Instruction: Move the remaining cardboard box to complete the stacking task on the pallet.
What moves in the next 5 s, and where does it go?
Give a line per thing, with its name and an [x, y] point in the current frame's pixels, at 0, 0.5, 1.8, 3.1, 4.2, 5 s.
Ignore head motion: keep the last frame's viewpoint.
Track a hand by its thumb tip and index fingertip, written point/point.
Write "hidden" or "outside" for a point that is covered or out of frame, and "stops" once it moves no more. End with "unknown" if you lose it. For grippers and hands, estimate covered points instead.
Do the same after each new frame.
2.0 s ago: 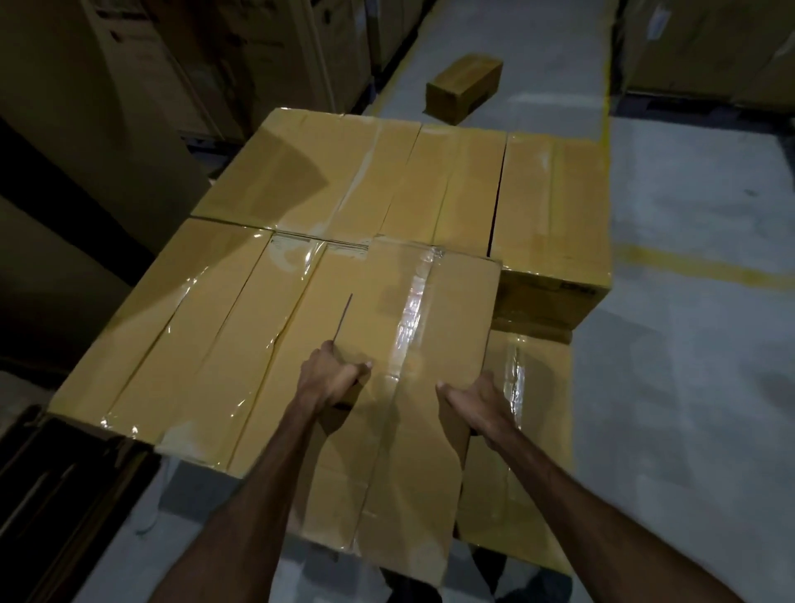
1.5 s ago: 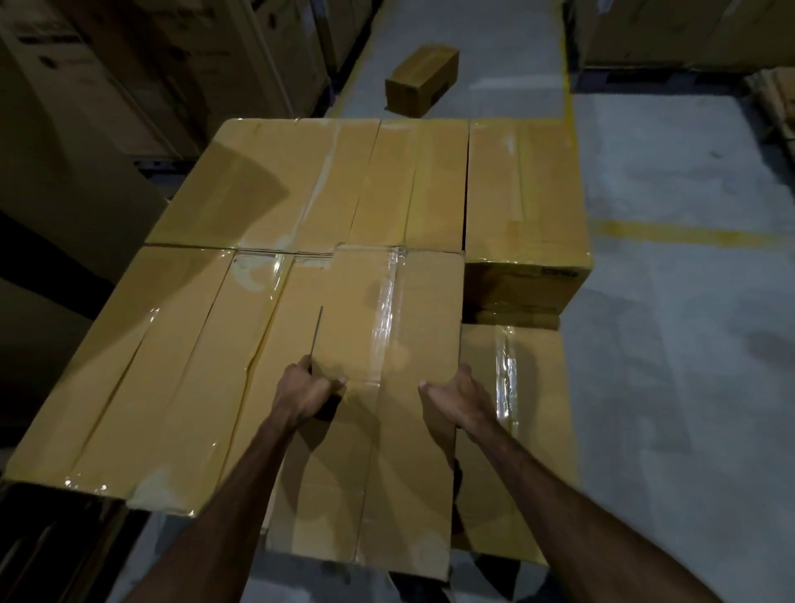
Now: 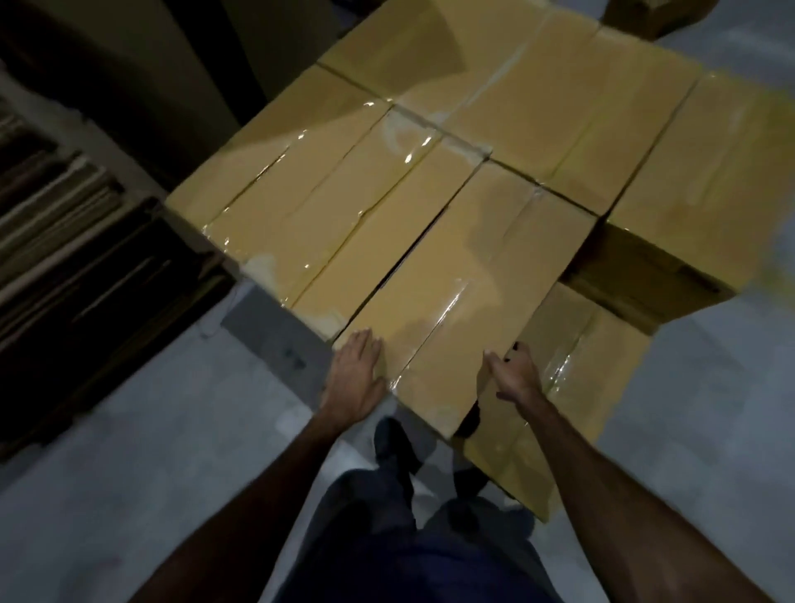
long cardboard box with clear tape: [467, 292] [474, 287] [471, 289] [469, 301] [392, 250] [392, 250]
left hand: [382, 384]/[372, 342] [378, 373]/[332, 352] [410, 327]/[390, 295] [448, 282]/[430, 244] outside outside
right hand: [485, 351]/[509, 348] [473, 379]/[496, 366] [496, 363]/[521, 348] [505, 331]/[520, 321] outside outside

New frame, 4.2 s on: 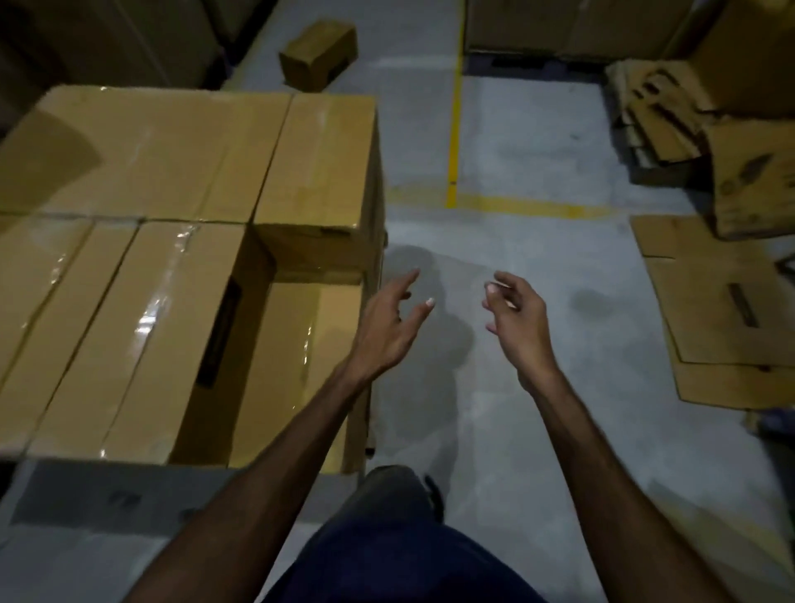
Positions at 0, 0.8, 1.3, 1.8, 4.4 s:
long Crompton cardboard box with yellowish tape: [318, 55] [318, 55] [318, 55] [318, 55] [314, 2]
left hand: [432, 298]/[416, 267] [489, 67]/[476, 60] outside outside outside
right hand: [490, 285]/[491, 275] [531, 65]/[531, 66] outside outside outside

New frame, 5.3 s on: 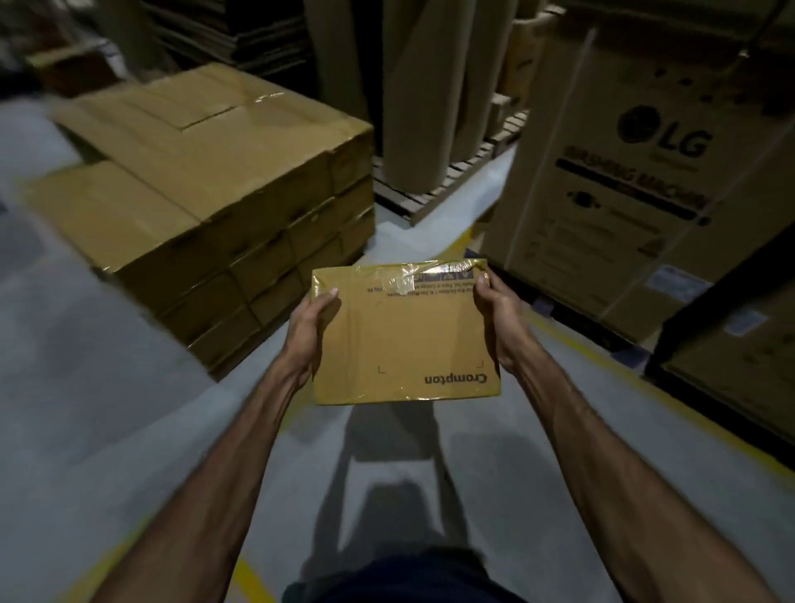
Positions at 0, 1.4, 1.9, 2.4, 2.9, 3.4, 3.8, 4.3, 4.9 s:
long Crompton cardboard box with yellowish tape: [405, 332] outside outside outside outside outside outside outside outside
left hand: [337, 287]/[344, 290] outside outside outside outside outside outside outside outside
right hand: [475, 281]/[461, 275] outside outside outside outside outside outside outside outside

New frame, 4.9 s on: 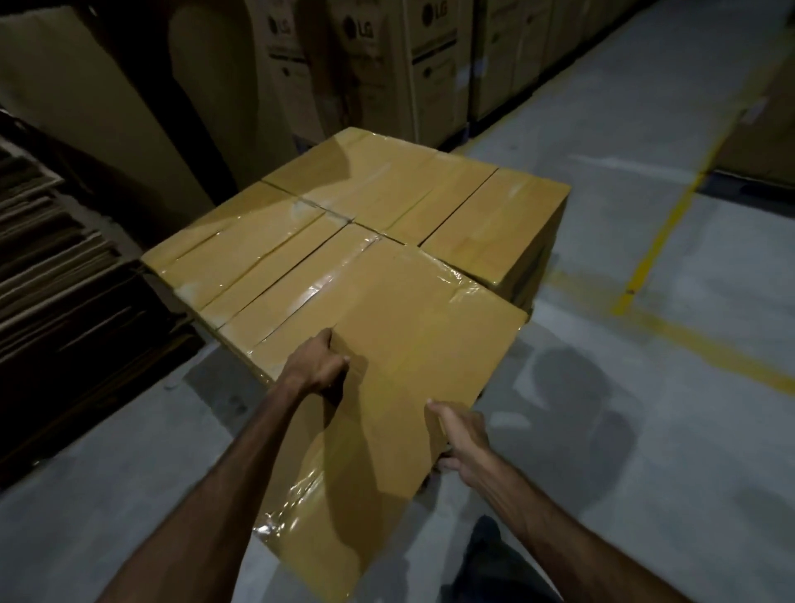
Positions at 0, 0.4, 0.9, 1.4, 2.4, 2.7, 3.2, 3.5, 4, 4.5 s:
long Crompton cardboard box with yellowish tape: [383, 398] [379, 352] [372, 344] [382, 338] [389, 335] [393, 337] [390, 332] [389, 333] stops
left hand: [350, 357]/[335, 338] [357, 323]/[349, 313] [357, 326]/[355, 314] [364, 322]/[360, 313] [373, 316]/[372, 315] [383, 319]/[377, 323] [369, 385]/[351, 361] [348, 417]/[315, 400] [339, 403]/[304, 400] [324, 407]/[301, 395]
right hand: [426, 391]/[457, 408] [423, 357]/[433, 371] [418, 337]/[421, 355] [424, 333]/[424, 350] [428, 330]/[431, 342] [433, 345]/[435, 346] [431, 358]/[438, 355] [425, 362]/[430, 335] [400, 423]/[380, 384] [386, 427]/[357, 394]

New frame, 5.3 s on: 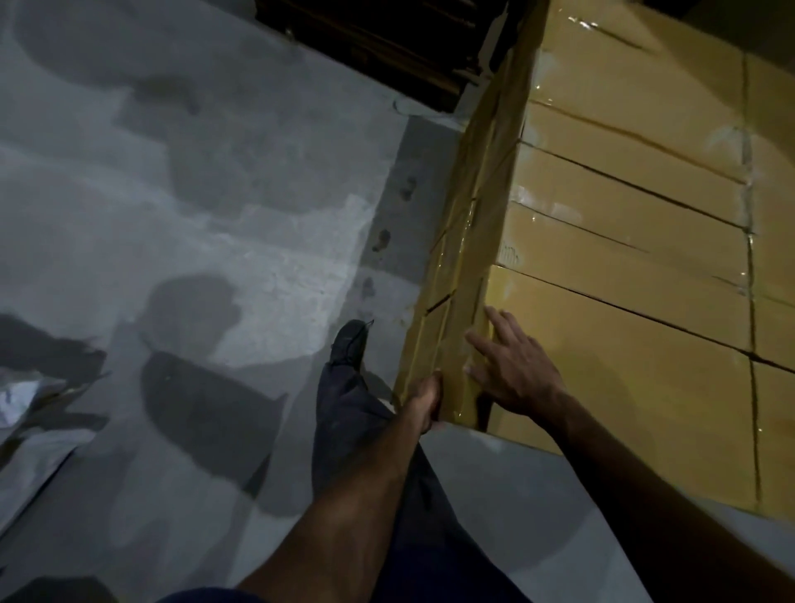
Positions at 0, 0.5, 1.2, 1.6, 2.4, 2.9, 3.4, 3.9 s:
left hand: [440, 372]/[445, 389] [445, 367]/[448, 384] [472, 309]/[483, 335] [543, 298]/[544, 254] [680, 366]/[698, 338] [702, 373]/[720, 347] [702, 376]/[718, 350] [705, 406]/[726, 378]
right hand: [465, 365]/[468, 331] [471, 358]/[471, 334] [491, 350]/[497, 327] [567, 394]/[580, 378] [659, 445]/[691, 491] [677, 450]/[707, 502] [694, 468]/[721, 521] [759, 491]/[786, 515]

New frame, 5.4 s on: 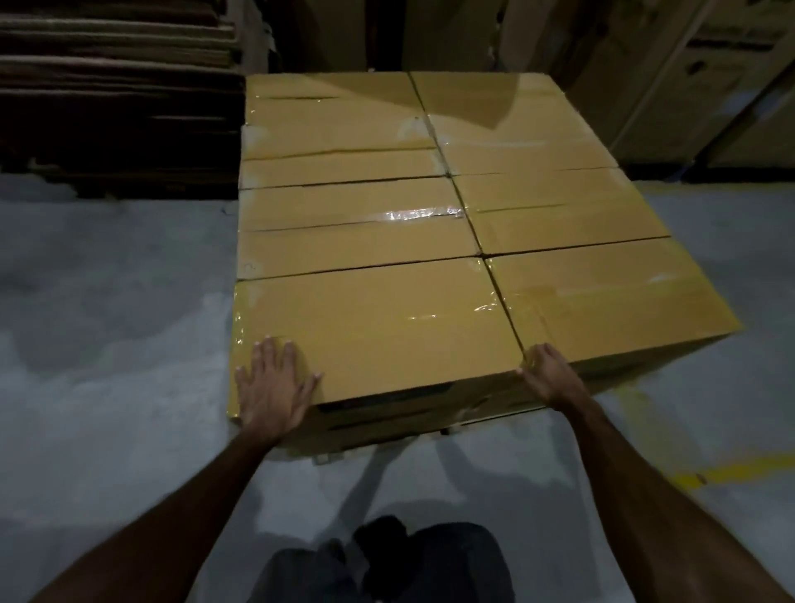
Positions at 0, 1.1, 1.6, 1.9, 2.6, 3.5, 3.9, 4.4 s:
left hand: [317, 372]/[286, 349] [324, 385]/[268, 370] [350, 342]/[301, 325] [312, 295]/[258, 281] [313, 272]/[256, 274] [441, 192]/[418, 166] [445, 188]/[426, 167] [444, 188]/[425, 169]
right hand: [514, 371]/[523, 363] [519, 391]/[528, 343] [498, 324]/[505, 293] [469, 272]/[489, 247] [469, 267]/[485, 247] [460, 189]/[462, 169] stops

